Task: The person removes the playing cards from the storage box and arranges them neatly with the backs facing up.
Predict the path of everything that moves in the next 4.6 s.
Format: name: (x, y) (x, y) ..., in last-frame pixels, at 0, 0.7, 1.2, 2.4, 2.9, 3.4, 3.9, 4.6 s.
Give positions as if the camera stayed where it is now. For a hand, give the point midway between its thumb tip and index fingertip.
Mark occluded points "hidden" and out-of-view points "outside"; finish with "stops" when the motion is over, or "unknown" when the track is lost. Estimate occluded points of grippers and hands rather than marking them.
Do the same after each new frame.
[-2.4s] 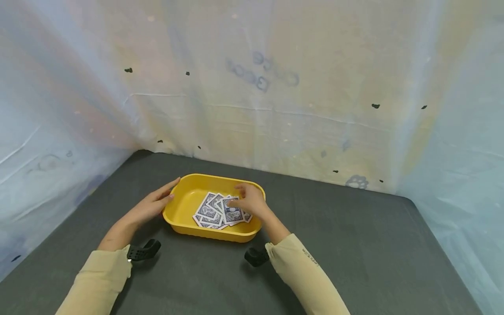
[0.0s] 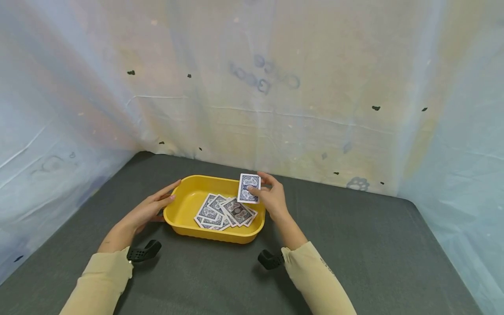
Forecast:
blue-backed playing card: (249, 188) (272, 185) (281, 190) (283, 197) stops
right hand: (249, 181) (274, 179) (284, 183) (285, 189) (274, 180) (255, 177) (236, 186) (226, 206)

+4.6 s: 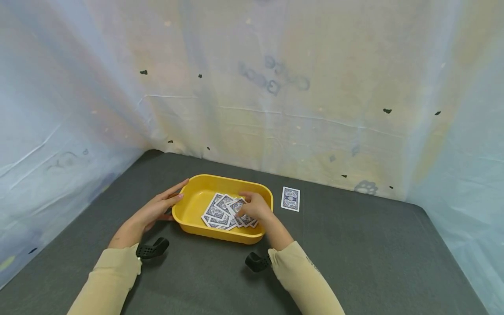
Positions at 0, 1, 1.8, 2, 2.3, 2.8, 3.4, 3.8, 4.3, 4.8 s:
blue-backed playing card: (241, 210) (239, 210) (242, 196) (244, 194) (250, 190) (266, 189) (280, 190) (289, 191) (301, 194) (311, 198)
right hand: (233, 206) (236, 204) (241, 188) (243, 185) (251, 182) (266, 181) (281, 182) (291, 183) (303, 186) (313, 190)

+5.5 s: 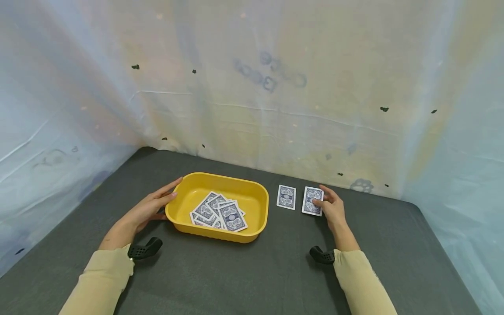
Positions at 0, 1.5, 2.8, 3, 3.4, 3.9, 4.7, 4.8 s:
right hand: (315, 194) (309, 192) (279, 182) (273, 183) (263, 186) (249, 193) (227, 209) (226, 211)

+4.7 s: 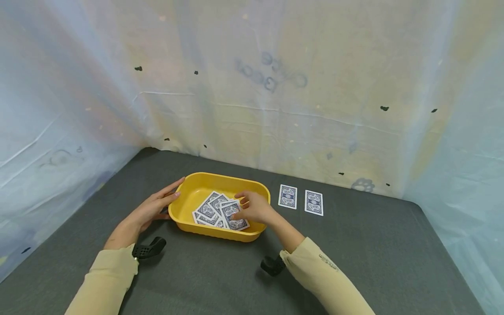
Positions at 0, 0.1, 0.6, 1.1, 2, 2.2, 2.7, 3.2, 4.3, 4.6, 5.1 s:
blue-backed playing card: (235, 217) (234, 217) (232, 217) (232, 216) (235, 207) (237, 206) (246, 200) (256, 195) (278, 197) (283, 197) (293, 198)
right hand: (230, 208) (229, 210) (228, 216) (229, 217) (230, 202) (234, 199) (244, 194) (255, 189) (278, 191) (283, 191) (293, 193)

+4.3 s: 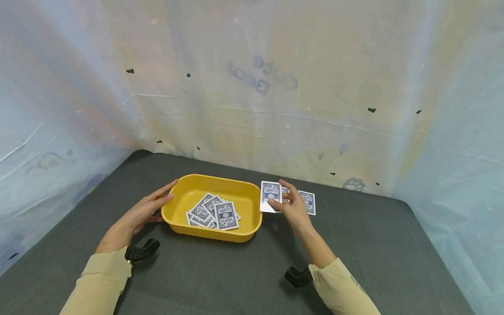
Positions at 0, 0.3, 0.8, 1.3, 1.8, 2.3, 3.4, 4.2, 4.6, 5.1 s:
blue-backed playing card: (271, 197) (276, 197) (285, 198) (293, 199) (300, 199) (309, 199) (327, 201) (329, 205) stops
right hand: (271, 191) (276, 192) (286, 193) (294, 194) (302, 194) (310, 193) (330, 196) (333, 201) (331, 206) (324, 198)

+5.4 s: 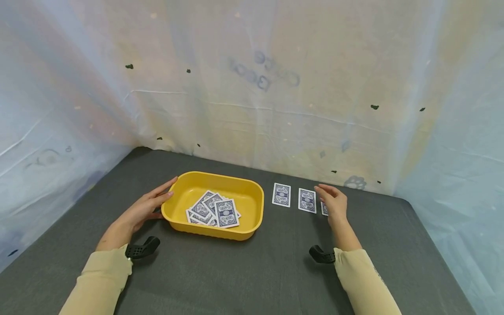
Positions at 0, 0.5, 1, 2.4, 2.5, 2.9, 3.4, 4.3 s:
blue-backed playing card: (227, 214) (227, 214) (227, 214) (227, 214) (227, 214) (227, 213) (225, 210) (227, 200)
right hand: (315, 187) (288, 180) (263, 178) (221, 203) (221, 205) (222, 210) (224, 208) (226, 192)

